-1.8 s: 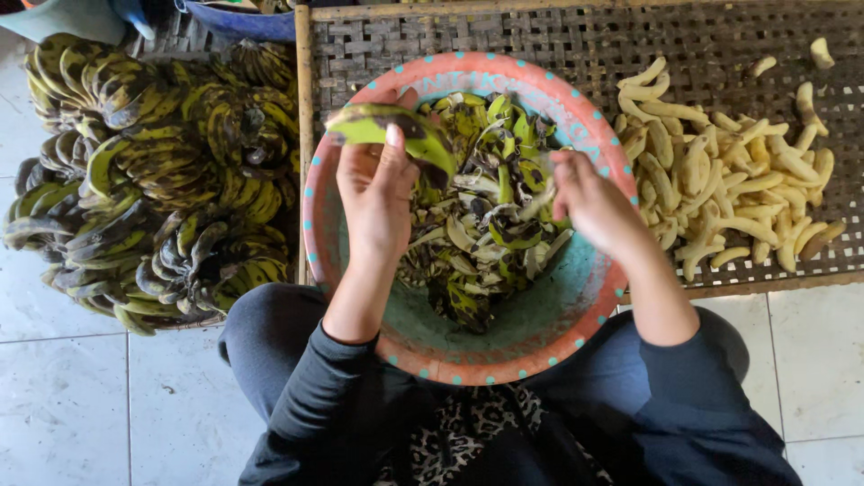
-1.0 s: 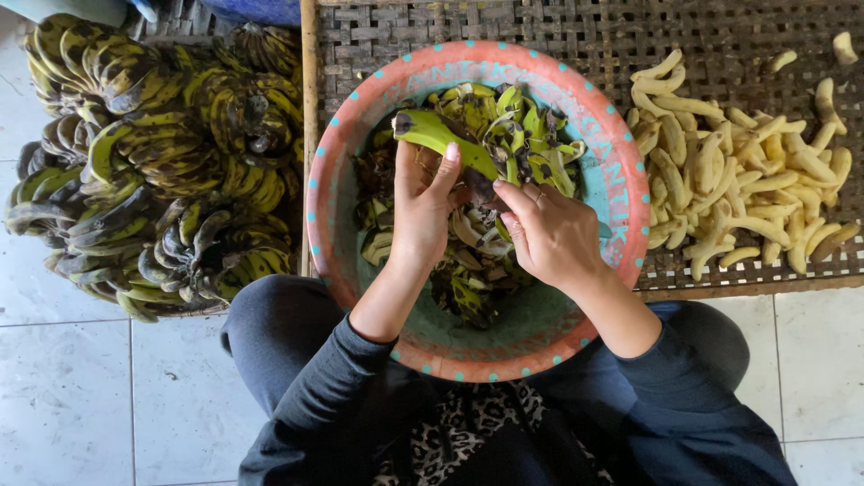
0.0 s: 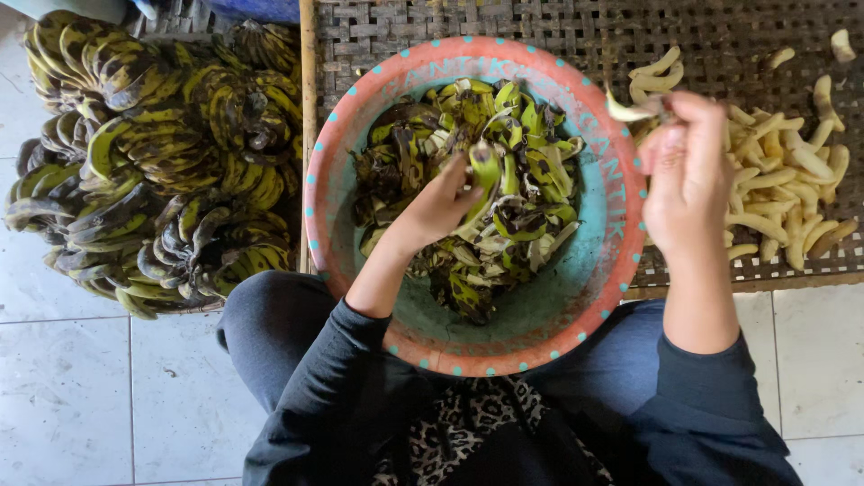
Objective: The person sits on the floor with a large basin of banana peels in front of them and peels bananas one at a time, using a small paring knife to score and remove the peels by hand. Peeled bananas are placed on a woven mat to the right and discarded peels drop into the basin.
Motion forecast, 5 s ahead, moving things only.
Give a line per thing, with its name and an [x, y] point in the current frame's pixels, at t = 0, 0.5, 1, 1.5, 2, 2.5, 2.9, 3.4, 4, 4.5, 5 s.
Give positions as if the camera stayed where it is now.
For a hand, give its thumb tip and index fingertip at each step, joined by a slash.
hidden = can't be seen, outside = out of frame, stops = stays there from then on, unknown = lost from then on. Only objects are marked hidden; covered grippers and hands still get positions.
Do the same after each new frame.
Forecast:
paring knife with turquoise handle: [657, 108] [521, 169] [519, 160] [500, 157] [491, 155] [530, 213] [557, 226] [646, 199] hidden hidden hidden
single banana: [482, 173] [487, 159] [486, 164] [473, 166] [462, 153] [483, 158] [479, 156] [446, 152] [483, 183] [477, 178] [469, 159]
left hand: [487, 189]/[486, 162] [496, 176]/[500, 148] [484, 167]/[493, 134] [453, 151]/[457, 127] [483, 168]/[440, 148] [504, 178]/[473, 139] [494, 175]/[476, 134] [439, 142]/[455, 124] [472, 166]/[485, 137] [448, 147]/[483, 129] [474, 155]/[469, 143]
right hand: [665, 122]/[659, 116] [528, 184]/[530, 156] [527, 164]/[516, 154] [506, 161]/[499, 148] [498, 165]/[502, 154] [510, 169]/[505, 182] [543, 162]/[533, 177] [642, 129]/[624, 133] [518, 182]/[525, 176] [494, 195]/[499, 188] [579, 138]/[587, 137]

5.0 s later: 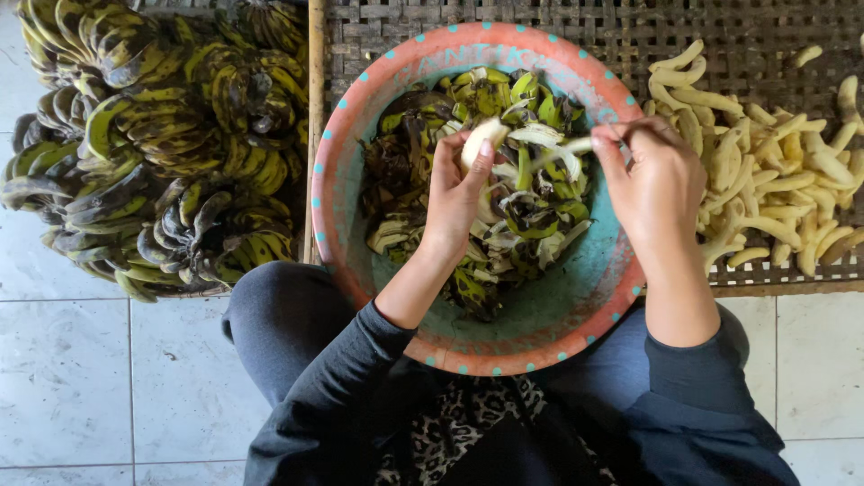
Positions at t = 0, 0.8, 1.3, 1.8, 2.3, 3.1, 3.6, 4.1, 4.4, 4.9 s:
paring knife with turquoise handle: hidden [574, 174] [652, 181] hidden hidden [787, 179] [775, 173] [569, 254] [566, 254] [560, 259]
single banana: [481, 151] [497, 176] [422, 162] [431, 175] [476, 180] [757, 129] hidden hidden hidden hidden
dark grey banana bunch: [186, 229] [186, 229] [186, 229] [186, 229] [186, 229] [186, 229] [186, 229] [186, 229] [181, 215] [189, 201]
left hand: [486, 148]/[481, 134] [513, 176]/[510, 170] [403, 130]/[416, 130] [424, 148]/[428, 153] [479, 161]/[483, 162] [448, 155]/[454, 131] [251, 103]/[249, 86] [182, 229]/[156, 218] [228, 240]/[187, 222] [205, 220]/[182, 204]
right hand: [596, 134]/[605, 133] [527, 170]/[528, 153] [601, 149]/[589, 147] [502, 221]/[500, 209] [502, 226]/[516, 195] [763, 125]/[766, 132] [792, 82]/[754, 99] [553, 204]/[539, 222] [557, 207]/[545, 219] [559, 210]/[548, 219]

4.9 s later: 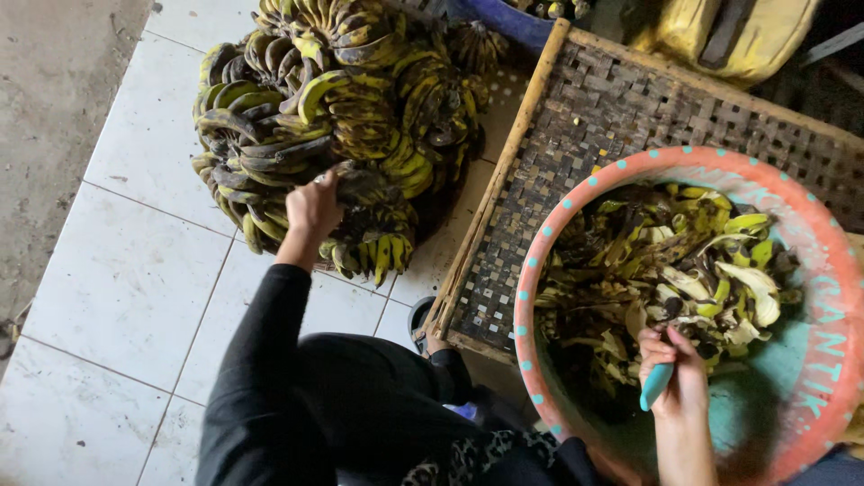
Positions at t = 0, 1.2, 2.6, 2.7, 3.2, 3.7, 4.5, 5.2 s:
paring knife with turquoise handle: [659, 374] [641, 387] [757, 311] [741, 313] [743, 326] [769, 333] [743, 334] [734, 324]
dark grey banana bunch: [344, 186] [260, 101] stops
green-yellow banana bunch: hidden [372, 206] [657, 265] [649, 253] [653, 247] [668, 255] [737, 276] [796, 309]
single banana: hidden hidden hidden hidden hidden hidden [727, 302] [708, 315]
left hand: [339, 203]/[327, 181] [394, 203]/[359, 176] [632, 232]/[684, 185] [636, 230]/[676, 188] [609, 314]/[669, 292] [684, 245]/[666, 226] [738, 330]/[730, 297] [722, 332]/[723, 294]
right hand: [675, 329]/[660, 332] [661, 337]/[653, 335] [801, 263]/[780, 267] [785, 267]/[757, 267] [748, 305]/[776, 298] [785, 316]/[790, 305] [731, 337]/[779, 303] [718, 345]/[720, 302]

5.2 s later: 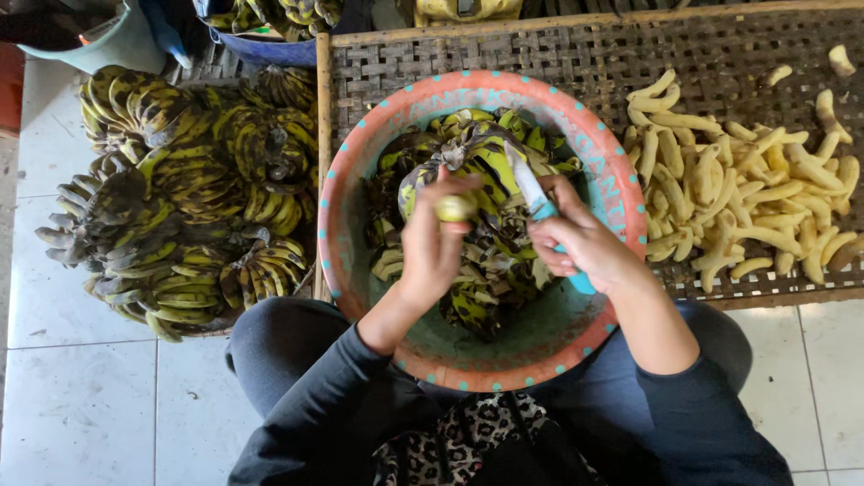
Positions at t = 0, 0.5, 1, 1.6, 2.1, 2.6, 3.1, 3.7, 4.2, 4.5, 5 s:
paring knife with turquoise handle: [543, 209] [491, 274] [466, 301] [463, 294] [460, 284] [548, 217] [506, 268] [754, 266] [599, 208] [610, 206] [633, 264]
single banana: [455, 208] [434, 221] [458, 243] [470, 230] [462, 219] [465, 233] [487, 240] [495, 234] [532, 230] [454, 180] [448, 196]
left hand: [466, 216]/[462, 186] [397, 185]/[438, 181] [450, 187]/[488, 196] [455, 184]/[481, 202] [440, 182]/[463, 199] [451, 193]/[471, 209] [480, 203]/[494, 221] [489, 196]/[498, 209] [529, 237]/[532, 209] [427, 172]/[455, 158] [434, 176]/[439, 174]
right hand: [536, 232]/[528, 197] [505, 288]/[511, 251] [489, 308]/[470, 267] [491, 302]/[473, 265] [485, 292]/[470, 261] [550, 231]/[549, 205] [500, 269]/[499, 254] [686, 233]/[673, 227] [554, 223]/[556, 204] [556, 218]/[556, 208] [566, 256]/[561, 249]

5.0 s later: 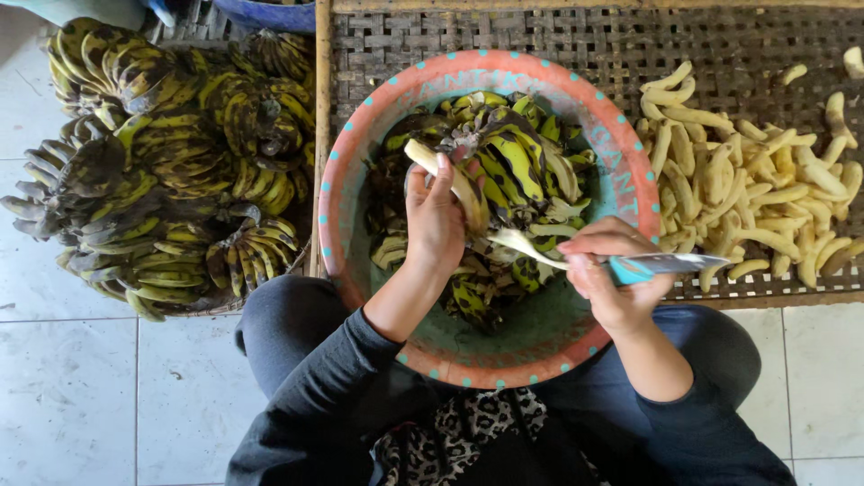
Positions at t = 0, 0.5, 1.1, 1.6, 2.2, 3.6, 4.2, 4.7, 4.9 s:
paring knife with turquoise handle: [648, 266] [606, 211] [661, 240] [547, 215] [634, 190] [761, 119] [676, 146] [593, 172] [557, 184]
green-yellow banana bunch: [493, 162] [493, 162] [493, 162] [493, 162] [493, 162] [494, 169] [514, 168] [490, 164] [490, 164]
single banana: [452, 182] [544, 216] [405, 147] [491, 200] [468, 177] [828, 174] stops
single banana: hidden hidden hidden hidden hidden hidden [519, 156] [510, 188] [512, 202]
left hand: [440, 161]/[444, 158] [550, 239]/[547, 202] [380, 139]/[393, 123] [483, 191]/[491, 178] [472, 167]/[465, 137] [505, 120]/[497, 106] [515, 178]/[507, 145] [505, 200]/[511, 169] [515, 206]/[516, 179]
right hand: [579, 254]/[573, 246] [558, 209]/[565, 191] [600, 228]/[593, 222] [518, 214]/[528, 214] [596, 199]/[596, 210] [732, 132]/[730, 135] [545, 189]/[561, 142] [528, 198]/[536, 175] [570, 181]/[553, 183]

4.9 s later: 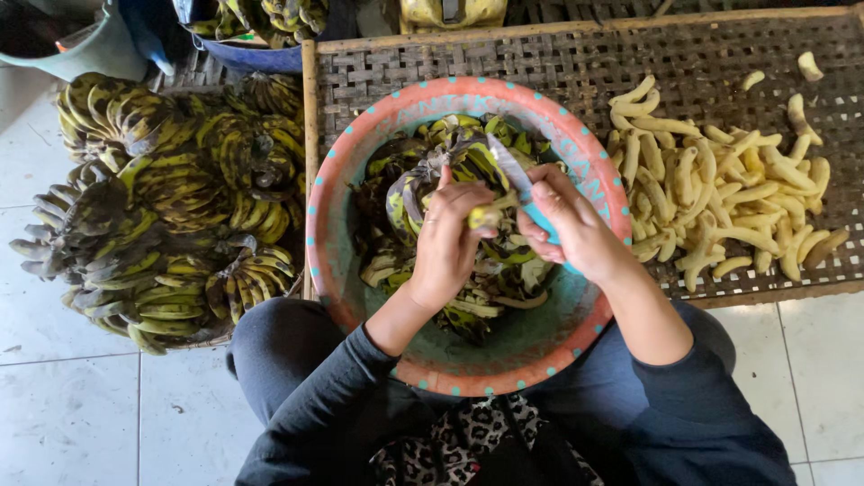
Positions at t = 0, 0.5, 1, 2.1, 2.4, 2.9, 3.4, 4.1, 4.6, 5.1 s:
paring knife with turquoise handle: [529, 196] [492, 239] [460, 255] [516, 212] [523, 174] [551, 174] [520, 183] [541, 173] [562, 192] [502, 233]
single banana: [486, 215] [431, 206] [441, 215] [476, 215] [471, 198] [488, 181] [482, 184] [494, 184] [483, 180] [452, 180]
left hand: [490, 218]/[487, 193] [376, 172]/[424, 169] [395, 195]/[436, 191] [461, 194]/[474, 165] [442, 181]/[461, 156] [486, 197]/[478, 157] [470, 191]/[472, 163] [491, 205]/[481, 176] [486, 195]/[486, 168] [440, 173]/[457, 148]
right hand: [541, 192]/[527, 195] [510, 253]/[511, 211] [484, 265]/[472, 229] [481, 230]/[496, 213] [499, 195]/[499, 200] [533, 176]/[522, 194] [495, 193]/[506, 191] [492, 198]/[511, 147] [508, 200]/[523, 186] [480, 248]/[480, 205]

